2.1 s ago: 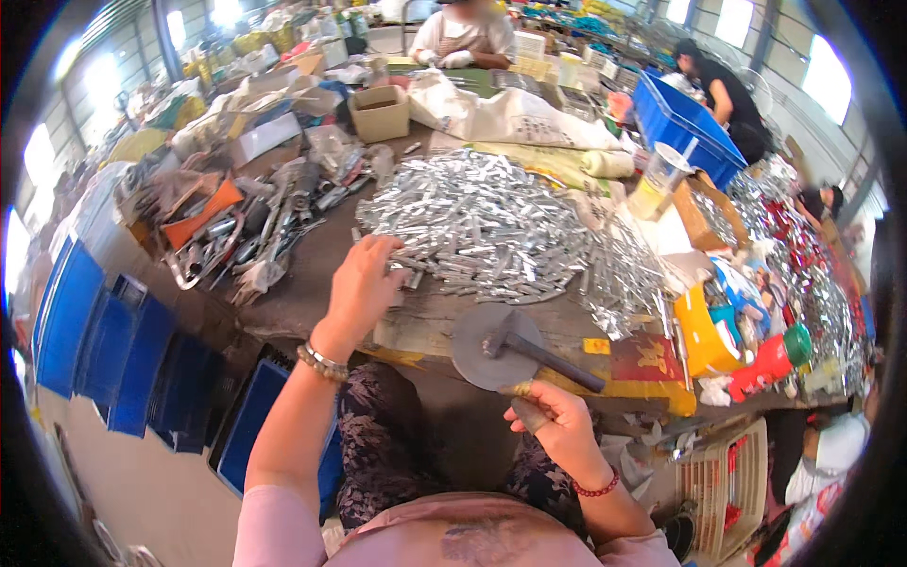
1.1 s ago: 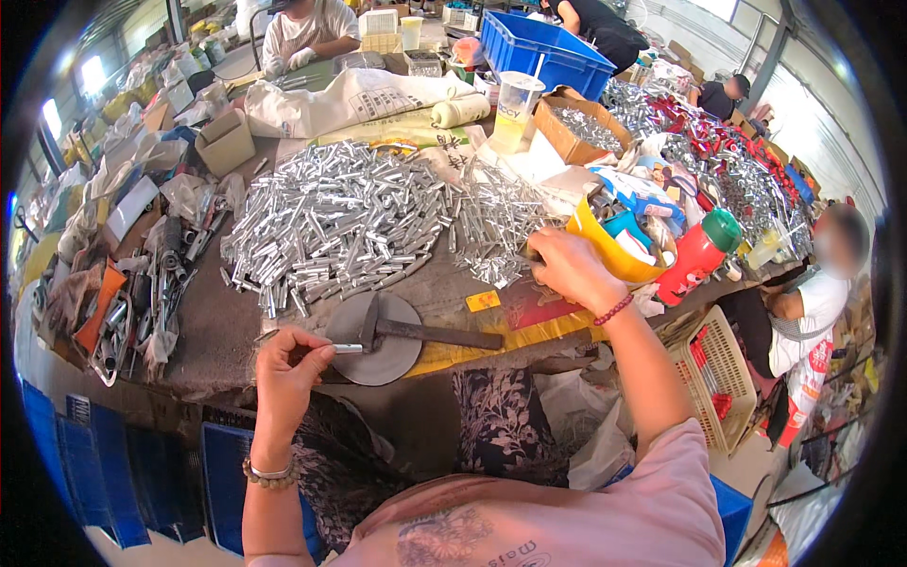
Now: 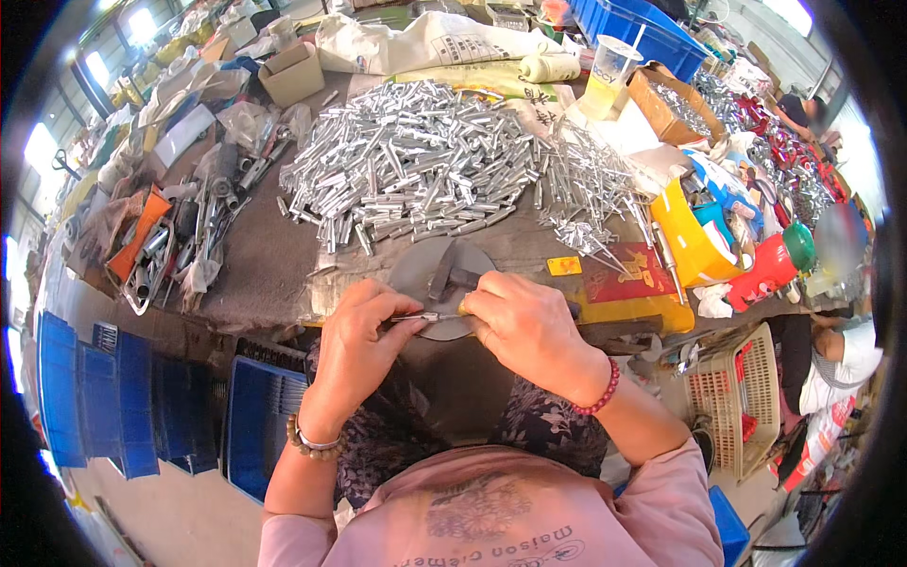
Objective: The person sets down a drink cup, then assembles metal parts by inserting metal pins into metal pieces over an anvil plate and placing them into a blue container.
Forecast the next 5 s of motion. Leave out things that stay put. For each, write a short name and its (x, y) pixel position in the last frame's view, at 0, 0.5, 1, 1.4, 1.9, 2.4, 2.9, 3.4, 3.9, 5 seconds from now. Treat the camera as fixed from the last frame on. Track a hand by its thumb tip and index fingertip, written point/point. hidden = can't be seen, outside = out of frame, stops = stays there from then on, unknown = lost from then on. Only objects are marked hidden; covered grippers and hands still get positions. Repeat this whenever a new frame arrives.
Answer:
thin metal rod: (451, 316) (452, 315) (440, 315) (467, 311) (464, 311) (469, 310) (466, 311) (469, 310) (446, 315) (467, 311)
right hand: (479, 318)/(482, 316) (477, 316)/(474, 312) (465, 318)/(457, 310) (610, 263)/(605, 248) (611, 258)/(612, 252) (583, 237)/(584, 224) (590, 271)/(580, 265) (567, 272)/(567, 262) (450, 310)/(447, 302) (506, 299)/(494, 270)

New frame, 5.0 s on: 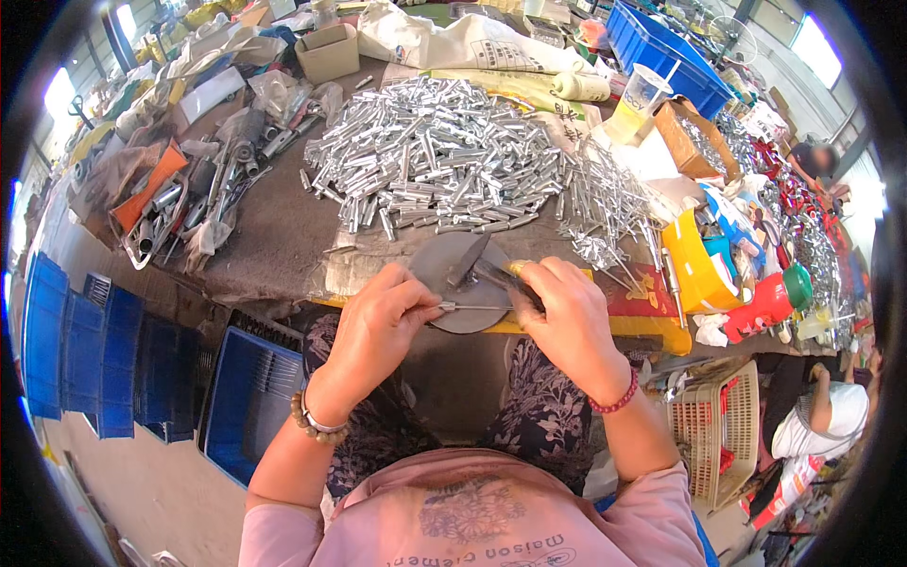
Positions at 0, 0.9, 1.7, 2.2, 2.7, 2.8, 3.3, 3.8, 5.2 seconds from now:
silver metal socket piece: (439, 306) (440, 307) (427, 317) (263, 342) (268, 396) (267, 398) hidden hidden hidden
thin metal rod: (482, 308) (475, 315) (442, 363) (331, 393) (286, 403) (285, 405) hidden hidden hidden
silver metal socket piece: hidden hidden hidden hidden hidden hidden hidden (348, 218) (432, 299)
left hand: (432, 312)/(429, 302) (431, 315)/(430, 300) (425, 338)/(409, 298) (275, 351)/(254, 334) (275, 396)/(262, 396) (271, 395)/(258, 396) (228, 332)/(229, 335) (356, 227)/(345, 205) (425, 310)/(425, 291)
right hand: (521, 300)/(514, 271) (500, 333)/(498, 316) (443, 393)/(444, 380) (505, 317)/(504, 303) (506, 319)/(506, 307) (505, 317)/(505, 307) (501, 330)/(494, 317) (515, 343)/(504, 322) (500, 318)/(504, 320)

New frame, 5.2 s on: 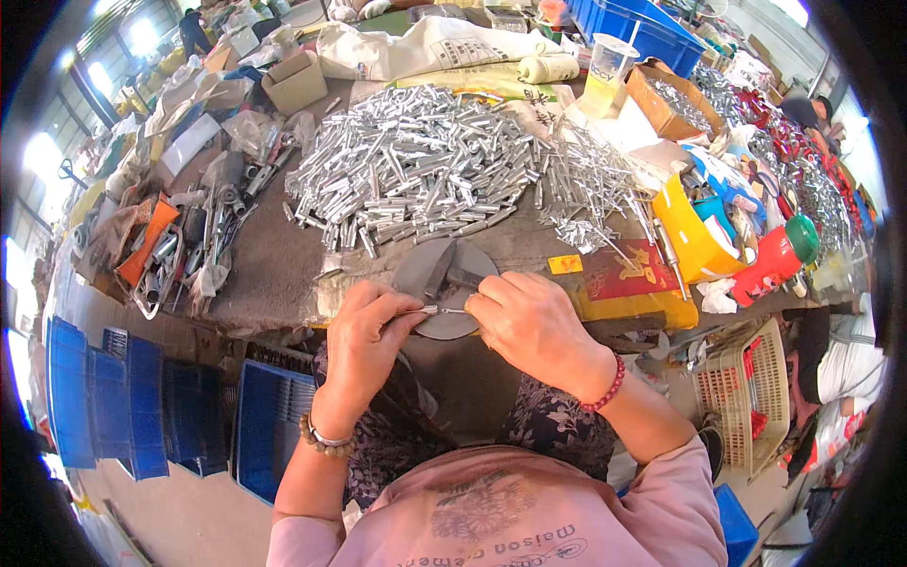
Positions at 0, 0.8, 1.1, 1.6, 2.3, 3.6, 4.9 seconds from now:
hammer with dark handle: (469, 279) (469, 279) (469, 279) (469, 279) (469, 279) (484, 280) (498, 281)
thin metal rod: (453, 310) (451, 316) (442, 316) (469, 312) (450, 314) (467, 312) (455, 348)
right hand: (488, 319)/(491, 320) (481, 325)/(477, 316) (476, 327)/(468, 319) (572, 245)/(568, 238) (455, 307)/(453, 296) (513, 304)/(496, 271) (474, 371)/(478, 348)

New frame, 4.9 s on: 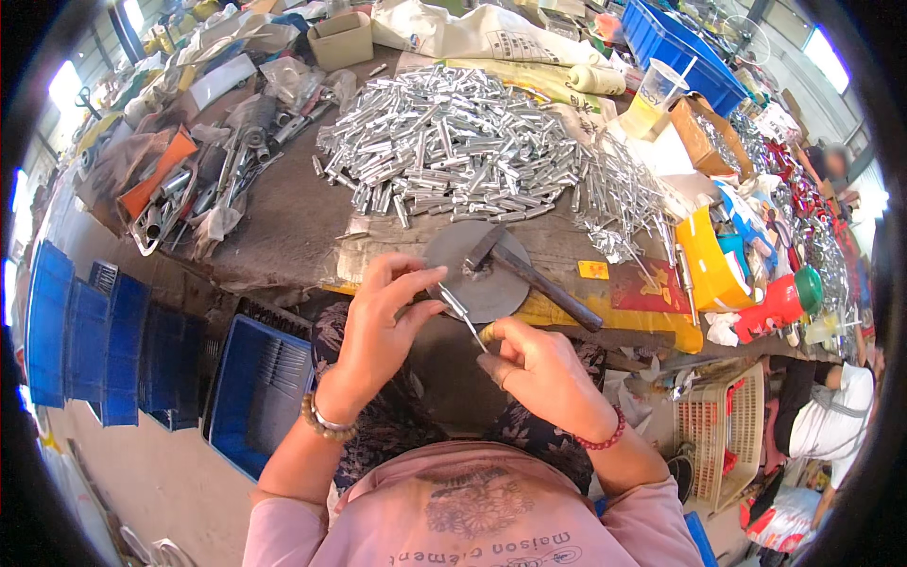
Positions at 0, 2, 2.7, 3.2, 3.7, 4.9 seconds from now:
silver metal socket piece: (449, 298) (274, 386) hidden hidden hidden hidden
thin metal rod: (476, 335) (292, 394) hidden hidden hidden hidden
silver metal socket piece: hidden hidden hidden (378, 204) (437, 288) (451, 281)
left hand: (439, 306)/(444, 276) (273, 387)/(269, 388) (246, 276)/(245, 265) (388, 225)/(381, 194) (414, 299)/(423, 268) (441, 290)/(441, 273)
right hand: (491, 361)/(498, 338) (517, 302)/(523, 271) (498, 320)/(495, 303) (574, 312)/(576, 284) (642, 267)/(647, 260) (514, 305)/(509, 290)

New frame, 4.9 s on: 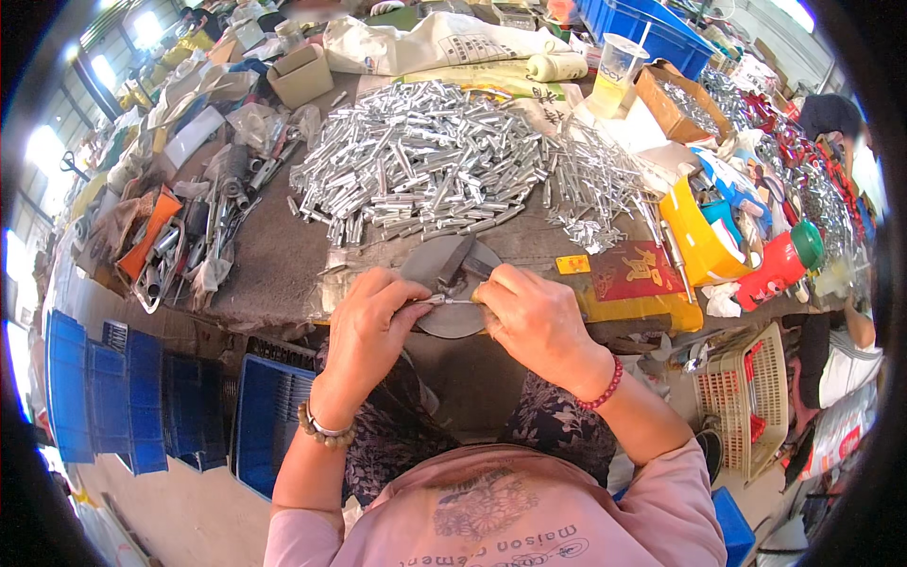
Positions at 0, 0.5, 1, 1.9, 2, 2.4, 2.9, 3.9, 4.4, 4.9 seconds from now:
hammer with dark handle: (479, 268) (479, 268) (479, 268) (479, 268) (479, 268) (479, 268) (479, 268) (488, 288) (489, 294) (500, 265)
thin metal rod: (461, 301) (460, 307) (474, 309) (470, 309) (459, 309) hidden hidden (476, 312) (467, 305) (465, 310)
left hand: (421, 308)/(418, 293) (418, 316)/(418, 304) (416, 320)/(416, 306) (417, 318)/(419, 308) (421, 318)/(421, 310) (423, 318)/(424, 308) (424, 320)/(425, 311) (425, 318)/(421, 307) stops
right hand: (494, 312)/(486, 299) (489, 308)/(486, 305) (553, 260)/(549, 249) (492, 284)/(477, 270) (469, 293)/(450, 274) (458, 300)/(434, 255) (454, 301)/(433, 264) (521, 314)/(496, 285) (520, 326)/(492, 302) (502, 313)/(486, 291)

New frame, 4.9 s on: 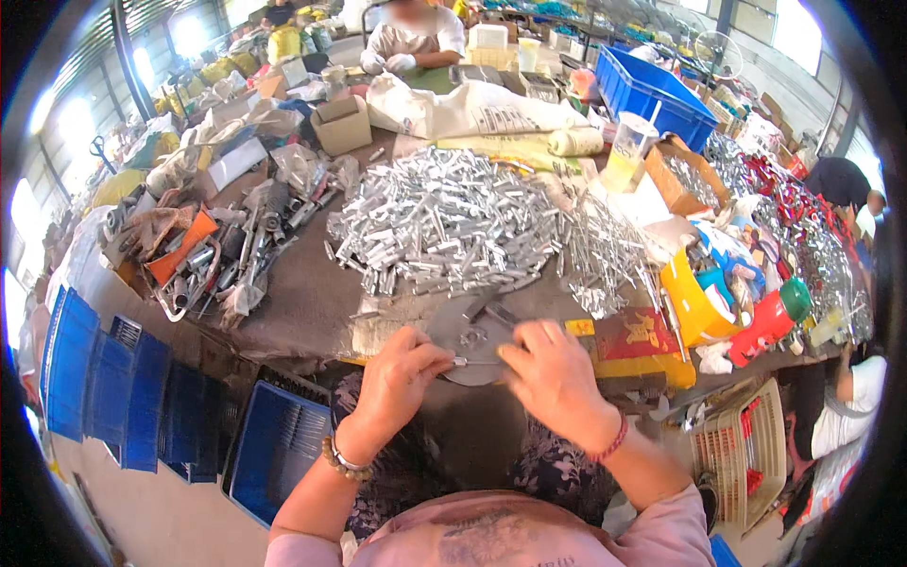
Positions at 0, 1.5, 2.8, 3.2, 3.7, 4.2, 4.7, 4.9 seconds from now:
silver metal socket piece: (455, 361) (330, 378) hidden hidden hidden hidden hidden hidden
thin metal rod: (485, 364) (358, 418) hidden hidden hidden hidden hidden hidden
silver metal socket piece: hidden hidden hidden hidden (360, 284) (436, 348) (455, 356) (455, 366)
thin metal rod: hidden hidden hidden hidden hidden hidden (506, 354) (481, 369)
left hand: (445, 367)/(444, 357) (336, 395)/(316, 371) (261, 362)/(262, 362) (427, 297)/(428, 274) (358, 299)/(361, 293) (448, 358)/(445, 345) (456, 363)/(452, 351) (453, 368)/(447, 360)
right hand: (518, 368)/(507, 349) (509, 382)/(508, 354) (504, 383)/(495, 363) (496, 391)/(490, 365) (623, 315)/(627, 296) (650, 306)/(648, 285) (502, 363)/(504, 351) (504, 376)/(504, 366)

